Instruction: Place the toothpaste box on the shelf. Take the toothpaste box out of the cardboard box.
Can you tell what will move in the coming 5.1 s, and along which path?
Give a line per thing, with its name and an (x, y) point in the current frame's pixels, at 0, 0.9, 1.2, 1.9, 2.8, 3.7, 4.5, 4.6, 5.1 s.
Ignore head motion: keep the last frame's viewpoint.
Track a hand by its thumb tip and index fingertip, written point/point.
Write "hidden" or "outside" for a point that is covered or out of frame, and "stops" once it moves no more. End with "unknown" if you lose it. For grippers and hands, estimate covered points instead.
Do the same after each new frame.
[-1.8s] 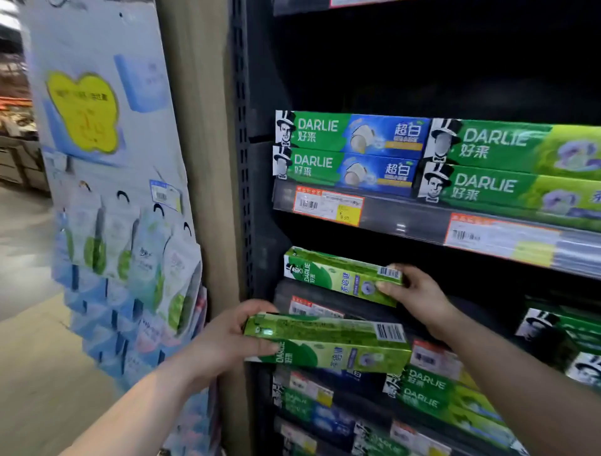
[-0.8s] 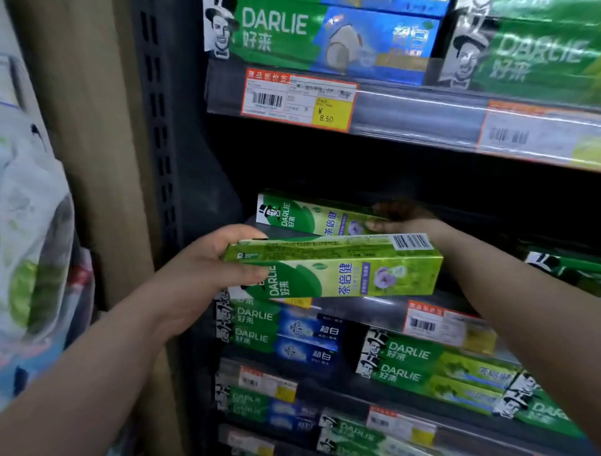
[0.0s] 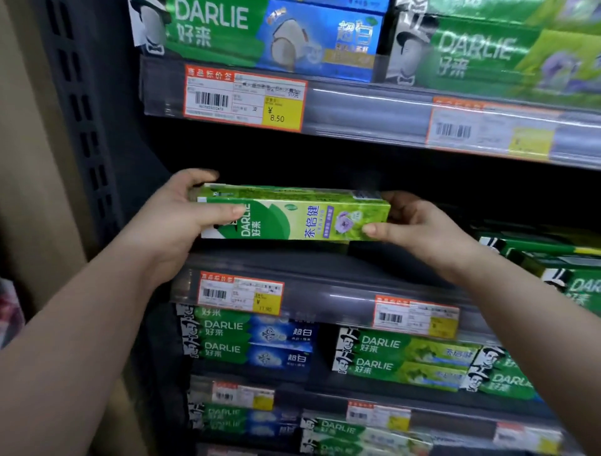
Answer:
green Darlie toothpaste box: (291, 214) (290, 191) (292, 191) (288, 191) hidden hidden hidden hidden hidden
left hand: (252, 218)/(233, 174) (248, 195)/(234, 189) (249, 201)/(230, 193) (254, 197)/(221, 184) outside unknown
right hand: (362, 234)/(355, 204) (329, 219)/(342, 203) (332, 219)/(342, 205) (340, 216)/(359, 192) unknown

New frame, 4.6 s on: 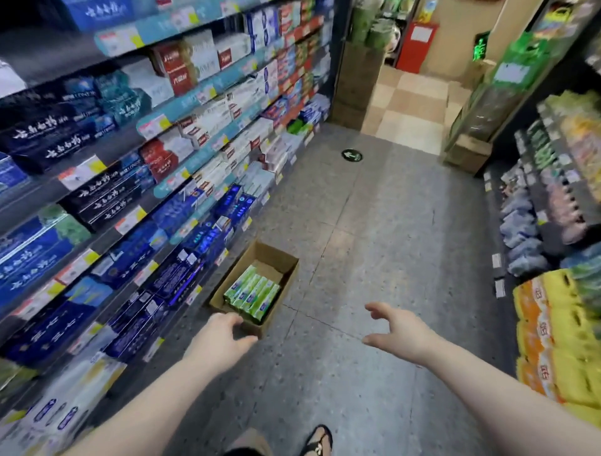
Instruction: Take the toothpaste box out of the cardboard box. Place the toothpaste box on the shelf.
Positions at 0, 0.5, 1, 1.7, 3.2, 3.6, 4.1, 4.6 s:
green Darlie toothpaste box: (240, 282) (240, 282) (240, 282) (240, 282) (245, 263) (239, 251) (214, 218) (111, 285)
green Darlie toothpaste box: hidden hidden hidden hidden (242, 288) (250, 276) (232, 234) (179, 305)
left hand: (256, 333)/(241, 318) (251, 256)/(233, 253) (238, 240)/(227, 241) (255, 279)/(245, 281) (238, 298)/(228, 297) (250, 286)/(238, 291) (242, 250)/(222, 242) (209, 340)/(176, 348)
right hand: (360, 337)/(363, 301) (320, 224)/(316, 212) (272, 207)/(267, 206) (258, 262)/(251, 261) (259, 259)/(252, 252) (253, 245)/(244, 242) (230, 208)/(214, 200) (145, 250)/(103, 243)

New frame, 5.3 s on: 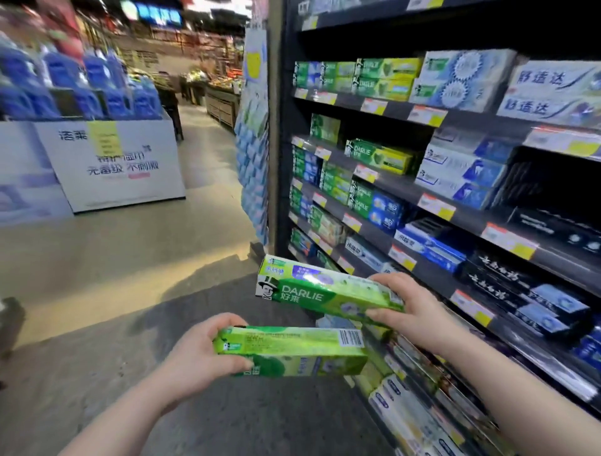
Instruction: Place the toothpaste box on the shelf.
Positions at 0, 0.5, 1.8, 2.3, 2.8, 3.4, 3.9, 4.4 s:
green Darlie toothpaste box: (331, 291) (279, 186) (315, 128) (315, 132) (314, 130) (313, 132) (317, 135) (319, 136)
green Darlie toothpaste box: (291, 351) (260, 237) (301, 170) (308, 174) (313, 158) (347, 137) (350, 140) (351, 141)
left hand: (248, 370)/(252, 331) (229, 223)/(230, 212) (273, 145)/(280, 141) (281, 148)/(288, 140) (278, 133)/(287, 126) (309, 121)/(314, 116) (312, 121)/(310, 116) (312, 123)/(312, 124)
right hand: (365, 309)/(364, 276) (295, 187)/(298, 173) (321, 132)/(331, 127) (324, 139)/(337, 131) (327, 139)/(343, 131) (330, 142)/(345, 134) (327, 135)/(340, 135) (325, 134)/(330, 140)

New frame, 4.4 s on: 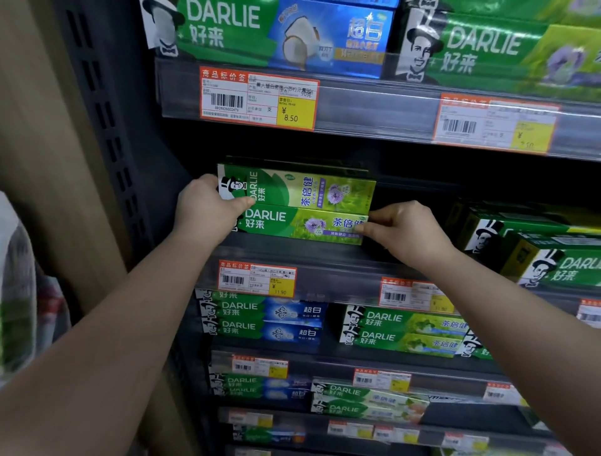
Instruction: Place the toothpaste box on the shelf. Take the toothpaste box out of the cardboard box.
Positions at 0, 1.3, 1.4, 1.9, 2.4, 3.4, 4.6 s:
green Darlie toothpaste box: (299, 225) (299, 214) (298, 214) (299, 212) (299, 212) hidden hidden
left hand: (251, 191)/(234, 188) (250, 210)/(234, 191) (251, 209)/(228, 185) (289, 235)/(277, 211) outside/(512, 430) unknown
right hand: (351, 222)/(365, 232) (350, 210)/(365, 221) (352, 214)/(365, 221) (405, 253)/(421, 227) outside unknown

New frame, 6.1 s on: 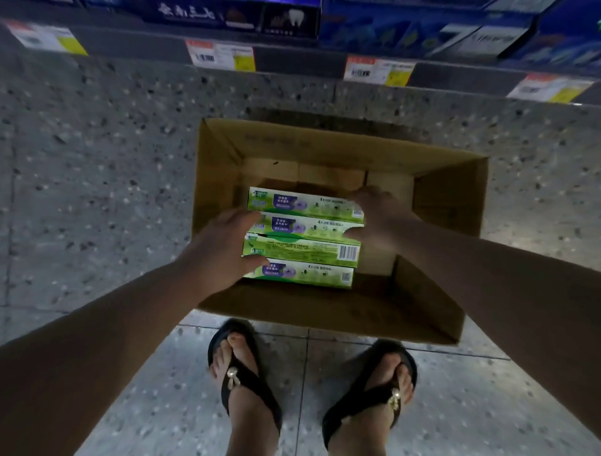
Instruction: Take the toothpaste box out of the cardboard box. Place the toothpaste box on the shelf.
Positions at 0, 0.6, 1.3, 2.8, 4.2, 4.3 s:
green Darlie toothpaste box: (306, 204) (324, 191) (358, 186) hidden hidden hidden
left hand: (267, 259)/(262, 208) (265, 245)/(252, 181) (266, 243)/(269, 206) unknown
right hand: (344, 231)/(345, 191) (357, 218)/(364, 186) (394, 218)/(401, 182) unknown

